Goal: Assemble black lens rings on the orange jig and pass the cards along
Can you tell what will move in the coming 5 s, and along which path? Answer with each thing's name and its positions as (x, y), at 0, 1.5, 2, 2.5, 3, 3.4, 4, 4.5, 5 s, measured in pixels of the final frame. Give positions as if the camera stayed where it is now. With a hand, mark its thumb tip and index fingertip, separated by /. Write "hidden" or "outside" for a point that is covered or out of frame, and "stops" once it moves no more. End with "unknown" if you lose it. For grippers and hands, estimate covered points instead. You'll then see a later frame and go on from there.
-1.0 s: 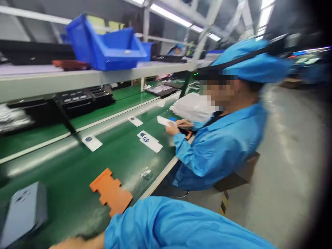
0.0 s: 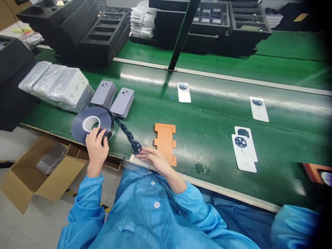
black lens ring: (136, 147) (145, 159) (172, 143) (173, 130) (170, 128) stops
left hand: (106, 138)/(107, 131) (137, 167)/(140, 165) (160, 154)/(163, 151) (164, 152)/(171, 144) (159, 134)/(158, 135) stops
right hand: (145, 157)/(139, 149) (146, 155)/(143, 149) (173, 148)/(169, 145) (175, 131)/(171, 131) (171, 128)/(166, 130) (171, 129)/(164, 129) (170, 128)/(168, 128) (169, 129)/(172, 129) (170, 126)/(175, 128)

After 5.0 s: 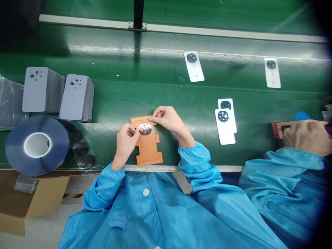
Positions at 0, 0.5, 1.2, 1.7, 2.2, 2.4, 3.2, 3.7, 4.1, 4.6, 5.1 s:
white and gray phone back card: hidden hidden hidden hidden hidden hidden (77, 106) (94, 119) (131, 115) (124, 108) (123, 105)
left hand: (138, 131)/(134, 133) (101, 122)/(94, 118) (81, 122)/(73, 109) (134, 134)/(131, 137) (139, 131)/(132, 134) (138, 132)/(133, 134) (79, 130)/(83, 120) (93, 142)/(101, 131) (126, 138)/(126, 126) (85, 98)/(68, 89) (86, 96)/(77, 96)
right hand: (147, 120)/(153, 120) (152, 127)/(153, 127) (150, 127)/(153, 127) (150, 128)/(153, 128) (151, 127)/(153, 126) (152, 127)/(153, 127) (148, 151)/(149, 149) (139, 138)/(135, 127) (136, 125)/(143, 108) (139, 123)/(139, 112) (126, 105)/(131, 90)

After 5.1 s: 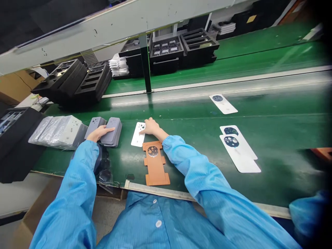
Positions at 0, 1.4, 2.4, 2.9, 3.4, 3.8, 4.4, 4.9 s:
black lens ring: (153, 151) hidden hidden hidden hidden hidden (135, 134) (157, 107)
white and gray phone back card: (139, 134) (150, 161) (151, 160) (152, 162) (151, 163) (137, 166) (139, 142) (158, 111)
stack of gray phone back cards: (111, 132) (122, 146) stops
left hand: (117, 129)/(112, 129) (147, 168)/(145, 159) unknown
right hand: (140, 134)/(144, 125) (155, 153)/(156, 141) (157, 153)/(154, 146) (158, 156)/(152, 148) (160, 160)/(158, 150) (148, 169)/(146, 162) (151, 147)/(152, 141) (166, 115)/(167, 113)

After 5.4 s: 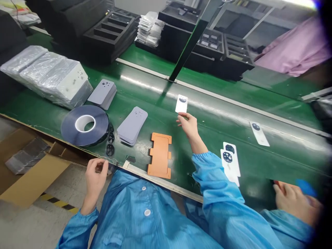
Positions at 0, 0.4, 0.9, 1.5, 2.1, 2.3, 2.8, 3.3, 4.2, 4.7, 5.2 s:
black lens ring: hidden (133, 160) (125, 161) (115, 157) (164, 144) (164, 142) (164, 141) (164, 141) (164, 143) (166, 143) (168, 144)
white and gray phone back card: hidden hidden hidden hidden hidden hidden hidden hidden (137, 122) (137, 122) (149, 130)
left hand: (107, 162)/(105, 164) (120, 164)/(117, 163) (124, 165)/(123, 161) (109, 157)/(107, 156) (154, 149)/(153, 147) (154, 144)/(152, 144) (156, 142)/(152, 143) (156, 143)/(152, 143) (156, 142)/(158, 139) (137, 139)/(133, 127) (141, 145)/(148, 141)
right hand: (177, 117)/(177, 115) (125, 160)/(122, 156) (127, 165)/(122, 163) (131, 164)/(126, 159) (167, 145)/(165, 142) (167, 144)/(165, 140) (167, 144)/(165, 140) (167, 143)/(163, 139) (172, 146)/(170, 139) (172, 147)/(167, 142) (169, 144)/(164, 138)

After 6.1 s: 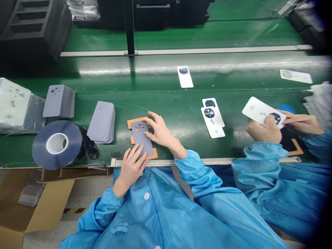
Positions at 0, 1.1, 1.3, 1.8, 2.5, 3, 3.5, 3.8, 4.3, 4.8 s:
black lens ring: hidden hidden hidden (127, 131) (133, 79) (141, 76) stops
black lens ring: hidden hidden hidden hidden hidden hidden hidden hidden (84, 157) (131, 142)
white and gray phone back card: (142, 139) (143, 139) (142, 139) (128, 142) (133, 87) (141, 82) stops
left hand: (145, 160)/(147, 154) (144, 160)/(146, 154) (143, 158)/(144, 149) (125, 144)/(119, 136) (87, 164)/(90, 160) (85, 163)/(90, 159) (102, 157)/(101, 151) (100, 156)/(101, 152) (78, 161)/(80, 161) (124, 141)/(124, 144)
right hand: (146, 132)/(142, 121) (144, 139)/(134, 130) (146, 137)/(145, 128) (138, 144)/(134, 138) (137, 93)/(137, 88) (134, 93)/(134, 91) (100, 160)/(100, 160) (107, 155)/(99, 157) (109, 153)/(102, 151) (134, 138)/(132, 136)

